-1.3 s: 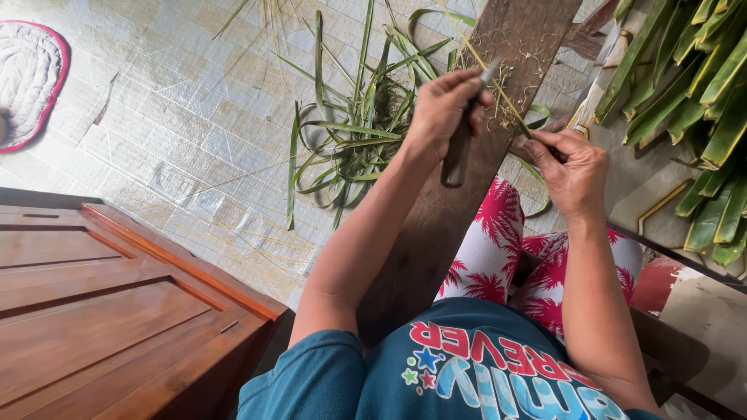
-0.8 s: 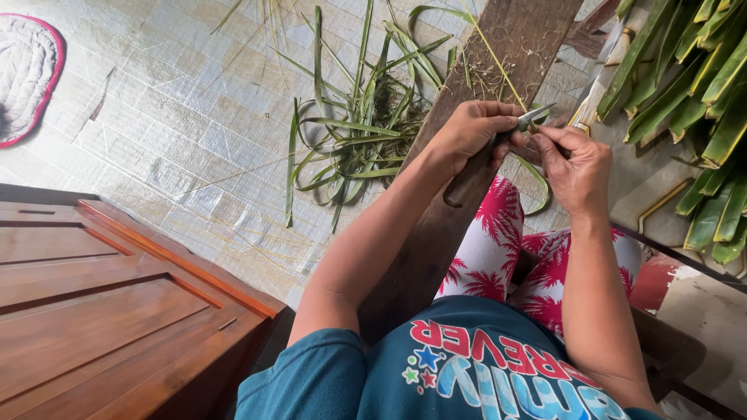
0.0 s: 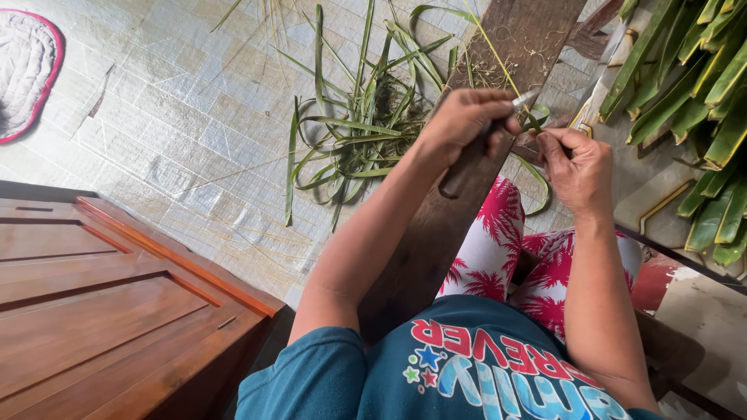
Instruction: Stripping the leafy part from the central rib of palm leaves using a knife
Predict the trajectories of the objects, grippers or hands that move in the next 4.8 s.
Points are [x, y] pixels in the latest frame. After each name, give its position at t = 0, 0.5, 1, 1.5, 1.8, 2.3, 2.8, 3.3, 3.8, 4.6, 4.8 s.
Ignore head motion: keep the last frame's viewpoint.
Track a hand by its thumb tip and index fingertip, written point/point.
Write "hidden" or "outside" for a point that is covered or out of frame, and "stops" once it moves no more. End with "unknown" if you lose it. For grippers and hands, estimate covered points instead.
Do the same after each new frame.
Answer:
wooden-handled knife: [483, 139] [483, 137] [475, 129] [489, 144] [478, 131] [485, 142] [490, 145] [446, 106] [490, 146] [478, 122] [494, 147]
thin palm leaf rib: [510, 79] [505, 82] [510, 78] [508, 82] [502, 81] [515, 77] [508, 85] [502, 97] [510, 83] stops
left hand: [508, 105]/[518, 98] [502, 104]/[511, 103] [501, 91]/[509, 79] [510, 115]/[515, 115] [493, 92]/[506, 92] [513, 109]/[523, 104] [515, 116]/[519, 118] [449, 59]/[461, 54] [514, 119]/[520, 119] [493, 82]/[497, 68] [516, 118]/[523, 117]
right hand: [540, 139]/[537, 138] [537, 142]/[536, 136] [543, 141]/[539, 133] [543, 143]/[534, 138] [541, 145]/[532, 140] [550, 137]/[540, 136] [550, 140]/[539, 139] [549, 148]/[539, 148] [556, 139]/[547, 140] stops

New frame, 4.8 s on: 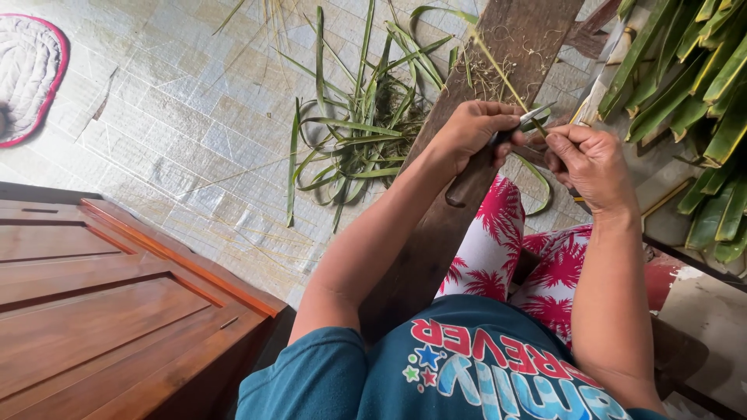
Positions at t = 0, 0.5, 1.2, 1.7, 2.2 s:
wooden-handled knife: [493, 147] [462, 118] [494, 149] [437, 98] [500, 146]
left hand: [514, 118]/[522, 117] [476, 80]/[487, 76] [520, 118]/[530, 116] [433, 47]/[441, 30] [517, 114]/[530, 106]
right hand: [550, 139]/[542, 137] [550, 146]/[543, 143] [563, 135]/[553, 141] [561, 143]/[547, 151] [544, 132]/[535, 123]

